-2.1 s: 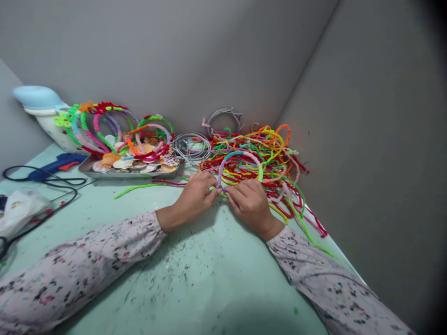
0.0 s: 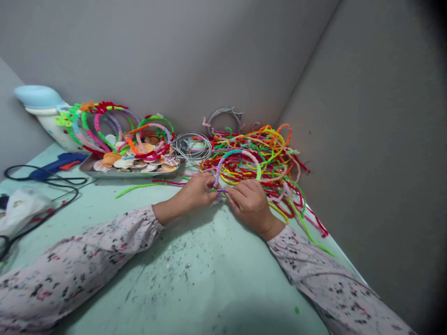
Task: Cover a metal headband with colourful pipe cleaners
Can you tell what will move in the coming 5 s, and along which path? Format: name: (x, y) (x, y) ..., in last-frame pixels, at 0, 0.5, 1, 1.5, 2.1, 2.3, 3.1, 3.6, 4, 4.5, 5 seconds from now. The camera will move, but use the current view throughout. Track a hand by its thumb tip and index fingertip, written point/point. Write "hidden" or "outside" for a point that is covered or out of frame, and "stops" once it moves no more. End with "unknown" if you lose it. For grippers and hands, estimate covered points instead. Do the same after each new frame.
left hand: (219, 194)/(221, 193) (222, 191)/(222, 192) (223, 193)/(221, 195) (222, 190)/(216, 196) (221, 190)/(213, 196) (221, 182)/(216, 186) (219, 188)/(222, 185) (217, 189)/(215, 191) (219, 196)/(210, 199) (214, 196)/(216, 194) (221, 192)/(216, 194)

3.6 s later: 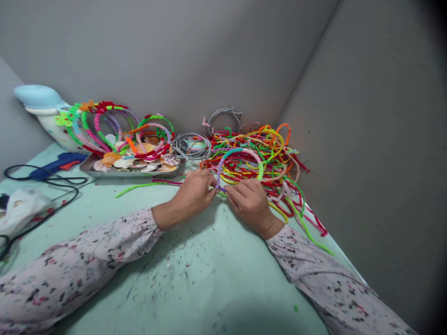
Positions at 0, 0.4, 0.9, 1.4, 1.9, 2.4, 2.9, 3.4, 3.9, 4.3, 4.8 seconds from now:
headband wrapped in pastel pipe cleaners: (240, 167) (235, 169) (237, 169) (237, 169) (240, 167) (238, 167) (241, 166) (242, 169) (236, 171) (237, 164) (238, 194)
left hand: (217, 189)/(215, 191) (219, 196)/(210, 199) (214, 196)/(216, 193) (221, 192)/(216, 193) (225, 191)/(216, 193) (222, 191)/(217, 194) (219, 183)/(219, 188) (218, 188)/(220, 190) (219, 189)/(216, 191) (218, 181)/(217, 185) (215, 211)/(219, 210)
right hand: (228, 194)/(225, 189) (226, 198)/(222, 191) (228, 195)/(224, 191) (228, 195)/(225, 190) (230, 195)/(225, 189) (228, 197)/(223, 190) (230, 194)/(226, 189) (230, 194)/(228, 189) (230, 192)/(226, 184) (233, 181)/(231, 183) (237, 198)/(232, 202)

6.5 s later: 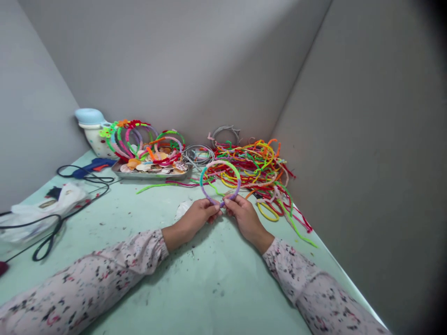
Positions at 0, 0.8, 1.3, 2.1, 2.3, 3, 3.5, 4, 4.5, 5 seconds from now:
headband wrapped in pastel pipe cleaners: (221, 182) (223, 185) (223, 183) (227, 187) (227, 185) (227, 182) (230, 181) (228, 183) stops
left hand: (223, 207)/(223, 212) (223, 203)/(224, 211) (224, 206)/(220, 217) (224, 204)/(222, 210) (223, 205)/(220, 212) (224, 207)/(219, 217) (222, 203)/(226, 201) (223, 205)/(222, 208) (224, 206)/(223, 212) (225, 207)/(223, 217)
right hand: (227, 198)/(224, 200) (232, 195)/(228, 198) (231, 196)/(227, 199) (238, 191)/(234, 197) (237, 191)/(233, 198) (236, 193)/(231, 198) (238, 192)/(235, 198) (237, 192)/(234, 198) (236, 193)/(232, 199) (236, 192)/(230, 198)

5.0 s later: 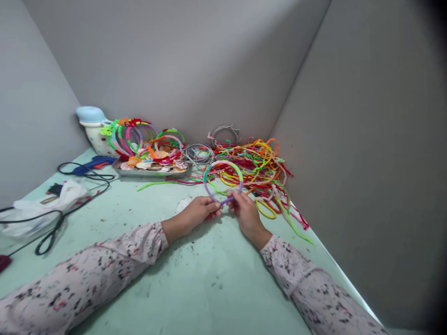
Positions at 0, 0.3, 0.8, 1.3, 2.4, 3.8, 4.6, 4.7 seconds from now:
left hand: (223, 205)/(221, 214) (221, 202)/(219, 211) (222, 203)/(219, 212) (222, 203)/(219, 213) (213, 191)/(211, 197) stops

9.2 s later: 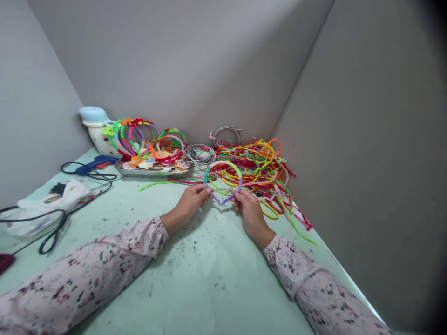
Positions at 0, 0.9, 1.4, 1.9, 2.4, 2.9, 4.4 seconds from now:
left hand: (214, 189)/(212, 195) (214, 189)/(212, 196) (214, 189)/(212, 195) (214, 189)/(212, 195) (213, 188)/(212, 195) (219, 193)/(218, 197) (221, 199)/(218, 208)

